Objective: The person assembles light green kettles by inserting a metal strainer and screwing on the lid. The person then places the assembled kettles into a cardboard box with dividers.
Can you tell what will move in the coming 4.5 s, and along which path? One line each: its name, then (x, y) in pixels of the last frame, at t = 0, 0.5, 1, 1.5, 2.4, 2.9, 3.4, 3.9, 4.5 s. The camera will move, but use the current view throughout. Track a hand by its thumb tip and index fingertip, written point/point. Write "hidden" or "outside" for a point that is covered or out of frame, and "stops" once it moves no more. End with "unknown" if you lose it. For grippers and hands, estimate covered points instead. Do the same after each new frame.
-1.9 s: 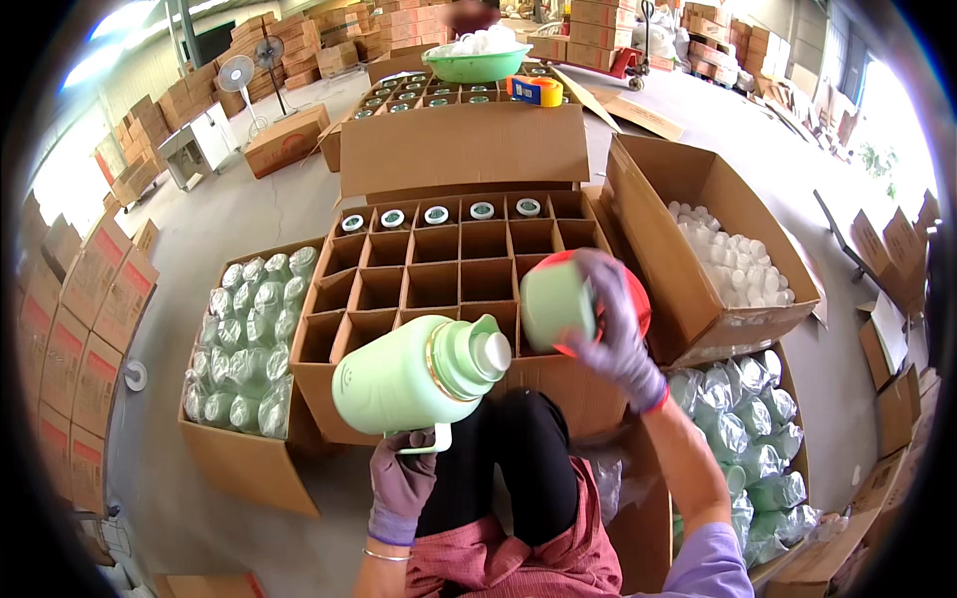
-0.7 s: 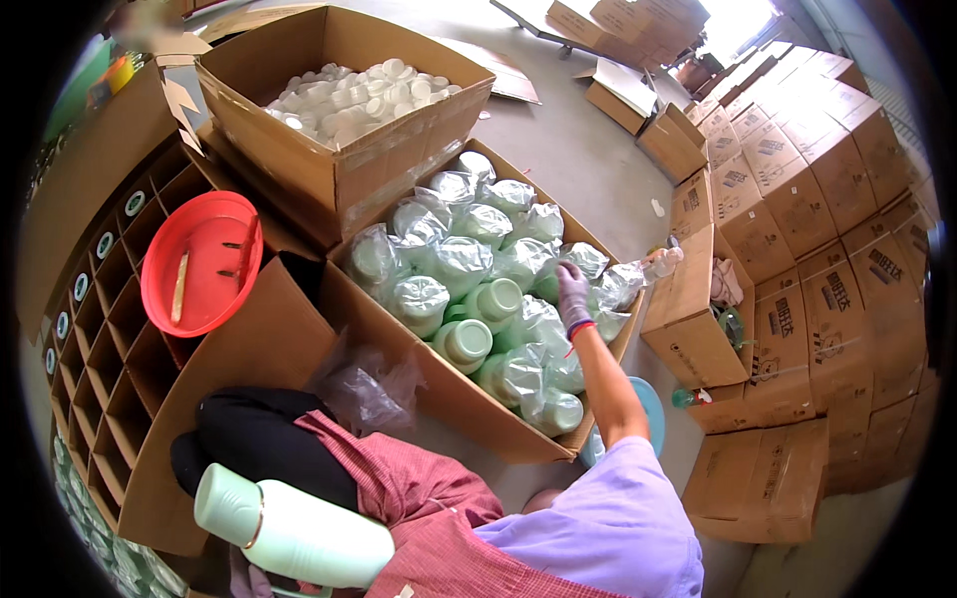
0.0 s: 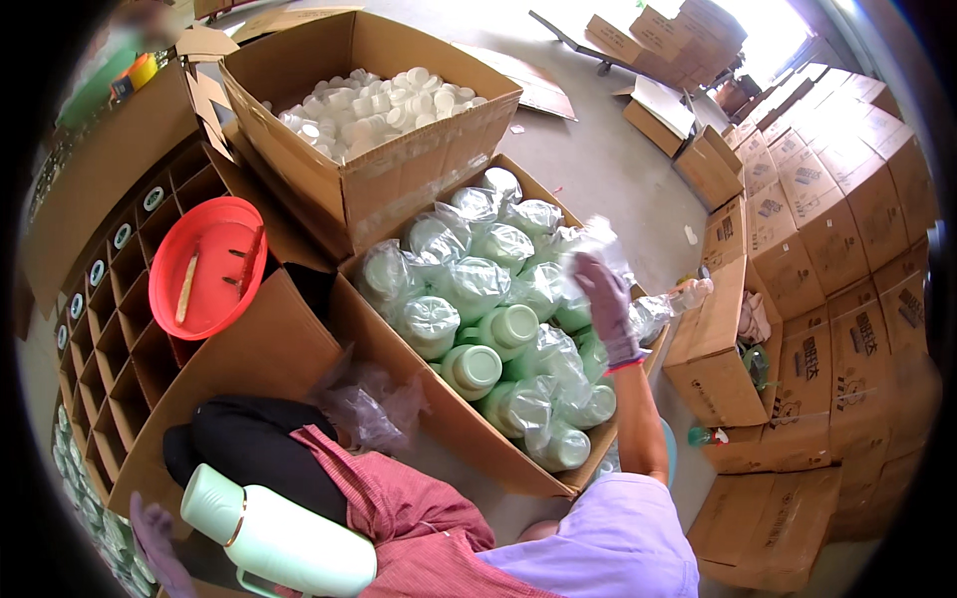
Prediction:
light green kettle: (296, 546) (295, 537) (289, 545) (289, 545) (355, 492) (597, 306) (572, 330) (572, 330) hidden
light green cup lid: (212, 502) (223, 490) (220, 497) (220, 497) (321, 411) (622, 275) (584, 322) (584, 322) hidden
clear plastic bag: (595, 250) (130, 301) (113, 347) (203, 464) (332, 440) (608, 293) (576, 325) (576, 325) hidden
light green kettle: (574, 303) (574, 303) (574, 303) (574, 303) (574, 303) (574, 303) (574, 303) (591, 304) (467, 266)
light green cup lid: (607, 290) (607, 290) (607, 290) (607, 290) (607, 290) (607, 290) (607, 290) (603, 289) (652, 228)
left hand: (140, 521)/(134, 497) (207, 439)/(117, 369) (116, 392)/(124, 375) (235, 562)/(220, 522) (464, 573)/(469, 546) (299, 488)/(317, 468) (296, 486)/(323, 482) (293, 482)/(320, 480) (424, 397)/(391, 316)
right hand: (584, 270)/(572, 256) (85, 135)/(69, 144) (157, 406)/(126, 335) (288, 462)/(270, 450) (408, 456)/(397, 439) (587, 324)/(595, 316) (588, 351)/(589, 348) (588, 293)/(617, 275) (652, 242)/(662, 176)

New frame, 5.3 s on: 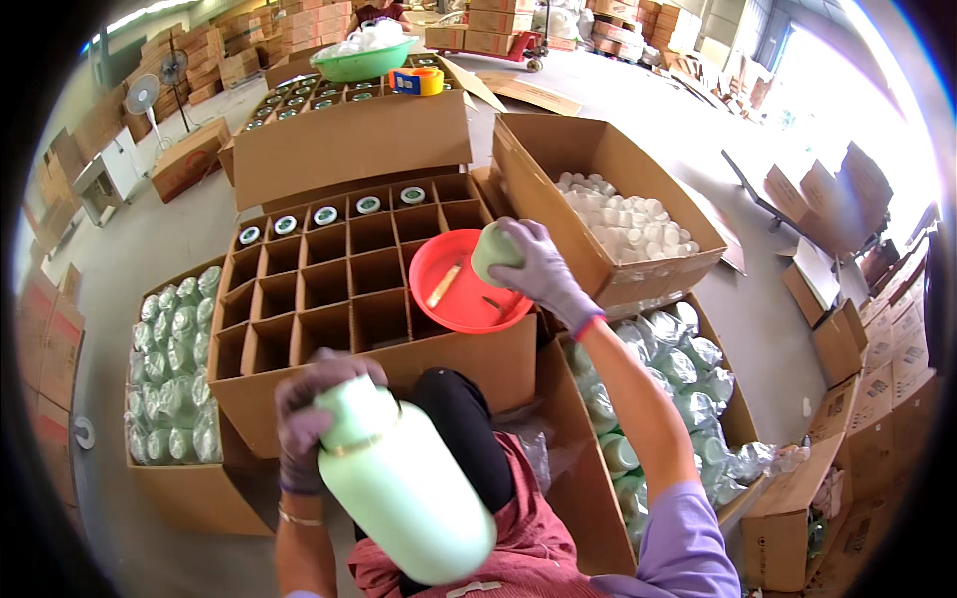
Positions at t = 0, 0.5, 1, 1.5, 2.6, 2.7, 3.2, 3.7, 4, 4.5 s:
light green kettle: (404, 486) (434, 520) (419, 526) (315, 404) (316, 423) (315, 423) (308, 427) (312, 434) (316, 430) (307, 429)
knife with pale yellow handle: (444, 284) (442, 298) (446, 323) (414, 429) (476, 501) (476, 505) (422, 532) (395, 584) (372, 596) (388, 561)
left hand: (343, 433)/(373, 384) (421, 468)/(402, 459) (391, 500)/(398, 450) (383, 466)/(360, 401) (391, 475)/(373, 448) (389, 475)/(365, 450) (378, 477)/(335, 459) (376, 483)/(325, 475) (377, 480)/(324, 467) (349, 461)/(282, 449)
right hand: (502, 272)/(511, 225) (441, 286)/(454, 272) (439, 311)/(432, 309) (444, 438)/(429, 421) (418, 481)/(435, 496) (413, 489)/(429, 509) (378, 511)/(378, 532) (352, 513)/(349, 526) (342, 508)/(341, 520) (338, 500)/(324, 521)

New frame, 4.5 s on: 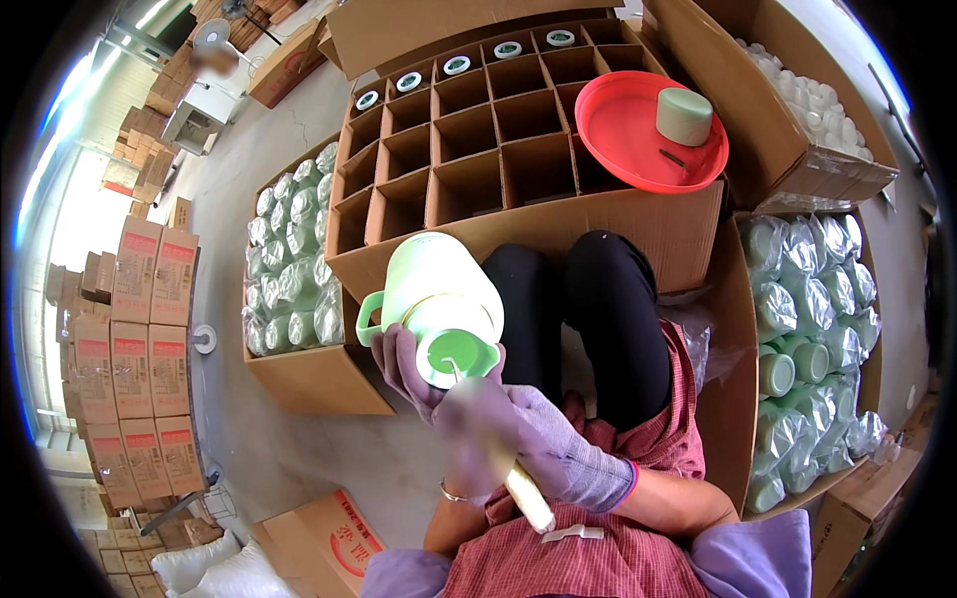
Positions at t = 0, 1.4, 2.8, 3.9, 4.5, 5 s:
light green kettle: (441, 303) (552, 387) (588, 386) stops
knife with pale yellow handle: (516, 481) (647, 139) stops
round green kettle base with black plug: hidden (528, 338) (538, 291) (519, 196) (513, 185) (509, 135)
left hand: (493, 347)/(404, 335) (455, 337)/(479, 309) (491, 319)/(518, 268) (532, 248)/(548, 218) (549, 233)/(535, 189) (476, 222)/(495, 205)
right hand: (471, 403)/(448, 428) (532, 373)/(537, 355) (561, 256)/(550, 217) (520, 187)/(508, 179) (521, 195)/(496, 165) (534, 57)/(538, 40)

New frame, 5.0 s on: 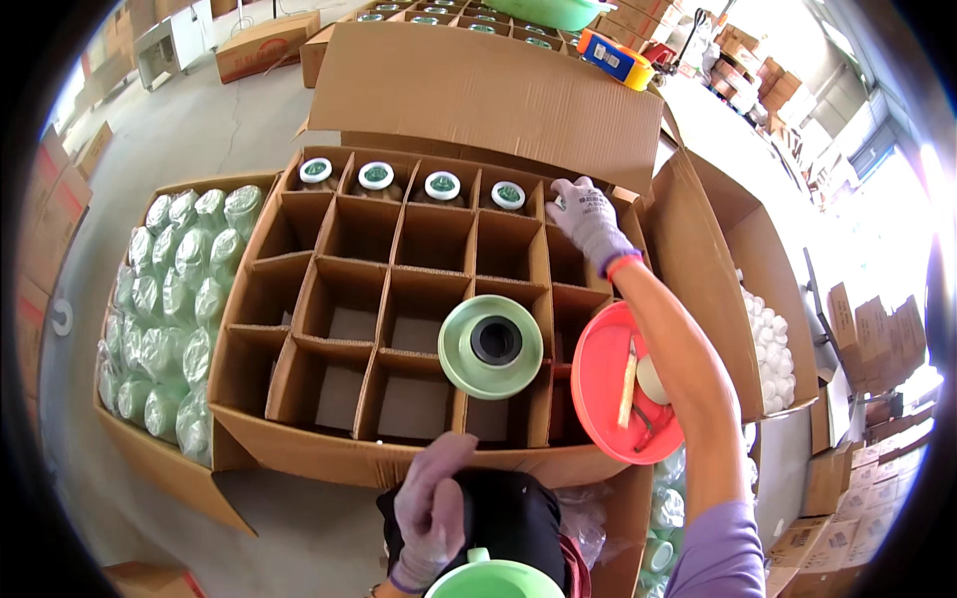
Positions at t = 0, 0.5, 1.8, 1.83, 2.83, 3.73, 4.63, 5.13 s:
light green kettle: (493, 583) (493, 583) outside outside outside outside stops
round green kettle base with black plug: (490, 345) (490, 345) (490, 345) (490, 345) (490, 345) (479, 485) outside outside
silvery glass flask liner: (565, 205) (602, 194) outside outside outside outside hidden hidden
left hand: (447, 490)/(461, 451) (474, 474)/(488, 444) outside/(340, 593) outside/(341, 593) outside/(471, 579) (498, 583)/(456, 497) outside outside
right hand: (535, 217)/(546, 196) (616, 192)/(613, 152) outside outside (555, 578)/(560, 564) (521, 545)/(544, 479) (562, 490)/(546, 489) (486, 596)/(469, 570)

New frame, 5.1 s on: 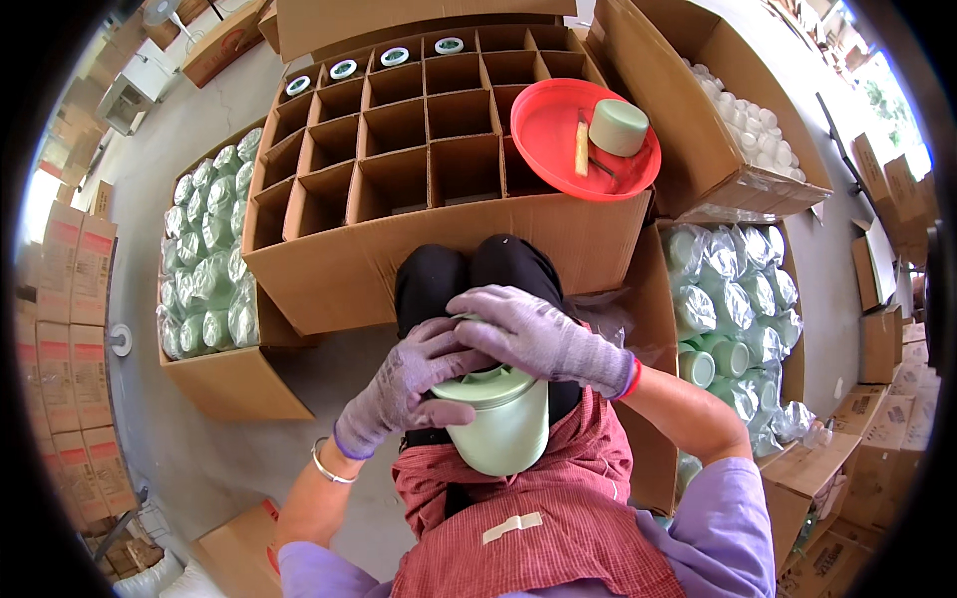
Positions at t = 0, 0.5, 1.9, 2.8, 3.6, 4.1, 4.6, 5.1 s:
light green kettle: (498, 422) (537, 428) (543, 388) (558, 335) (442, 300) (411, 309) (418, 313) (448, 310)
round green kettle base with black plug: (481, 371) (600, 408) (637, 357) (638, 327) (497, 262) (441, 264) (474, 290) (521, 287)
red-handled two-prong wrench: (615, 176) (615, 176) (615, 176) (615, 176) (611, 169) (610, 166) (527, 309) (560, 270)
left hand: (479, 423)/(491, 360) (483, 364)/(494, 353) (494, 349)/(507, 339) (500, 319)/(511, 308) (343, 290)/(356, 272) (334, 282)/(359, 286) (362, 268)/(382, 286) (363, 310)/(370, 290)
right hand: (469, 345)/(449, 315) (599, 409)/(565, 352) (646, 339)/(629, 276) (607, 283)/(601, 241) (578, 183)/(592, 138) (624, 175)/(620, 162) (533, 314)/(509, 289) (546, 244)/(541, 275)

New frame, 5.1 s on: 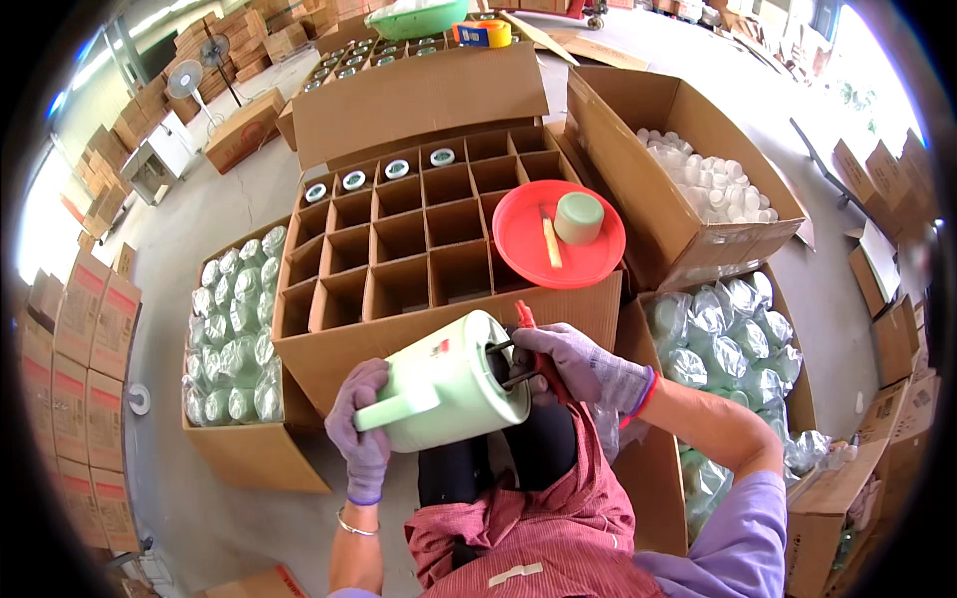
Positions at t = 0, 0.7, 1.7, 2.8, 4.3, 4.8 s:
light green kettle: (441, 389) (445, 399) (411, 355) (406, 358) (389, 364) (390, 356)
light green cup lid: (577, 218) (577, 218) (577, 218) (577, 218) (577, 218) (477, 301)
red-handled two-prong wrench: (535, 353) (516, 331) (589, 256) stops
white plastic stopper: hidden hidden hidden (488, 318) (452, 330) hidden
left hand: (374, 390)/(381, 375) (383, 399)/(382, 390) (385, 412)/(399, 405) (411, 417)/(410, 401) (395, 419)/(396, 405) (384, 408)/(391, 391)
right hand: (518, 332)/(517, 358) (504, 347)/(512, 342) (711, 232)/(715, 236) (486, 349)/(506, 306) (464, 288)/(467, 234) (491, 352)/(470, 269)

